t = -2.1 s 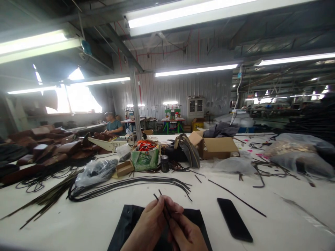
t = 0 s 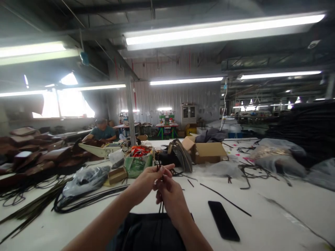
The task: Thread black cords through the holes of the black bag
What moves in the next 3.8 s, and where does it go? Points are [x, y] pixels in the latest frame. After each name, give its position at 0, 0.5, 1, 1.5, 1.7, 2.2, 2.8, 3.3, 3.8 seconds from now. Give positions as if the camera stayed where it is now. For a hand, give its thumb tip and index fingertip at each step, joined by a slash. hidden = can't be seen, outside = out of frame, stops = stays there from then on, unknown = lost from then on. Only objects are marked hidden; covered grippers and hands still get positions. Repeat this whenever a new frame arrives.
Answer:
black bag with eyelet holes: [149, 234] outside [136, 249] [133, 249] [132, 248] [134, 250] [149, 240] [156, 232] [156, 225]
black drawstring cord: [161, 204] [177, 227] [146, 209] [144, 209] [143, 210] [144, 215] [178, 194] [174, 203] [173, 216]
left hand: [168, 168]/[172, 176] [137, 215]/[139, 208] [137, 216]/[139, 218] [136, 214]/[138, 215] [135, 215]/[138, 216] [137, 217]/[141, 216] [149, 196]/[151, 198] [167, 211]/[169, 217] [170, 203]/[168, 215]
right hand: [157, 179]/[156, 179] [167, 194]/[171, 206] [149, 214]/[149, 224] [147, 215]/[152, 224] [146, 215]/[151, 223] [143, 219]/[146, 229] [169, 191]/[173, 202] [177, 200]/[181, 215] [175, 214]/[180, 223]

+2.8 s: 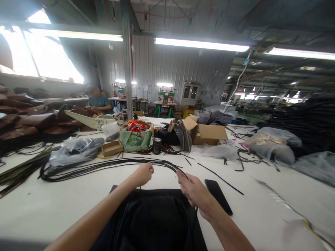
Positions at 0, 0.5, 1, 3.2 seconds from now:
black bag with eyelet holes: [153, 222] [160, 214] [162, 209] [165, 193]
black drawstring cord: [184, 176] [178, 183] [176, 196] [174, 168]
left hand: [150, 173]/[152, 175] [169, 190]/[170, 194] [175, 184]/[169, 193] [178, 138]/[174, 133]
right hand: [176, 173]/[179, 184] [181, 181]/[186, 196] [178, 194]/[184, 203] [185, 171]/[181, 164]

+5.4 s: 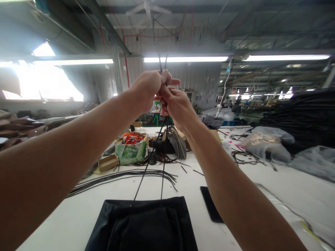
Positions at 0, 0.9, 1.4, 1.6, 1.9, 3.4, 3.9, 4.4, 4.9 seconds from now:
black bag with eyelet holes: [144, 227] [115, 242] hidden hidden hidden outside outside outside outside
black drawstring cord: [164, 160] [110, 163] [145, 186] [182, 182] [201, 172] [174, 188] [175, 203] [165, 204] [164, 206]
left hand: [169, 75]/[170, 82] [55, 28]/[39, 30] [117, 83]/[110, 83] [170, 56]/[177, 53] [202, 70]/[211, 76] unknown
right hand: [160, 82]/[160, 96] outside/[160, 221] outside/[177, 207] [172, 168]/[171, 128] [189, 109]/[180, 119] [160, 152]/[159, 154] [126, 238]/[112, 247] [111, 236]/[116, 242] [103, 248]/outside

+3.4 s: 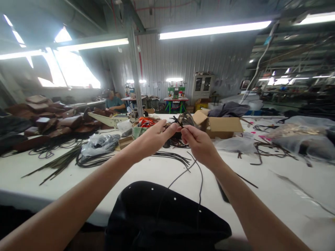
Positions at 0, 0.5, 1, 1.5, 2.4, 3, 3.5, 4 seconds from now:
black bag with eyelet holes: [162, 220] [143, 226] [139, 227] [139, 232] [149, 234] [148, 233] [143, 228] [145, 221]
black drawstring cord: [194, 164] [192, 179] [183, 178] [182, 179] [193, 180] [90, 220] [81, 222] [71, 225]
right hand: [181, 129]/[178, 133] [148, 199]/[137, 203] [136, 195]/[140, 201] [131, 203]/[134, 208] [132, 208]/[133, 214] [141, 191]/[146, 198] [136, 169]/[139, 198] [135, 200]/[134, 199]

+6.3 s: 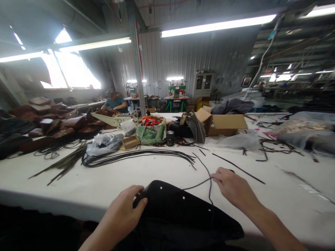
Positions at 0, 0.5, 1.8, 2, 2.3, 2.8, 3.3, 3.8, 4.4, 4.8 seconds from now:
black bag with eyelet holes: [175, 218] [185, 225] [157, 221] [155, 219] [154, 221] [157, 227] [156, 221] [166, 218] [173, 215] [175, 213]
black drawstring cord: [202, 182] [195, 169] [199, 180] [197, 180] [195, 180] [199, 183] [198, 174] [203, 173] [165, 176] [166, 171]
left hand: [142, 198]/[142, 188] [179, 205]/[178, 189] [153, 185]/[158, 187] [153, 185]/[159, 187] [153, 185]/[159, 186] [154, 190]/[159, 190] [155, 203]/[153, 192] [152, 201]/[149, 198] [150, 187]/[148, 186] [139, 201]/[144, 197]
right hand: [214, 176]/[212, 181] [212, 165]/[206, 160] [164, 192]/[161, 193] [162, 191]/[160, 193] [160, 191]/[158, 193] [160, 194]/[161, 193] [157, 199]/[159, 189] [161, 194]/[157, 195] [178, 162]/[171, 163] [179, 155]/[174, 155]

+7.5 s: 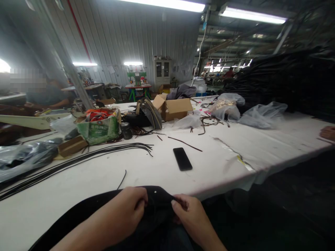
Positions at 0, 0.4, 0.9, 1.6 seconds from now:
black bag with eyelet holes: [136, 227] [105, 223] [108, 221] [106, 220]
left hand: [144, 204]/[143, 213] [153, 221]/[160, 217] [166, 214]/[165, 214] [164, 214]/[160, 217]
right hand: [172, 202]/[171, 206] [172, 209]/[172, 198] [175, 205]/[175, 204] [175, 206]/[175, 203]

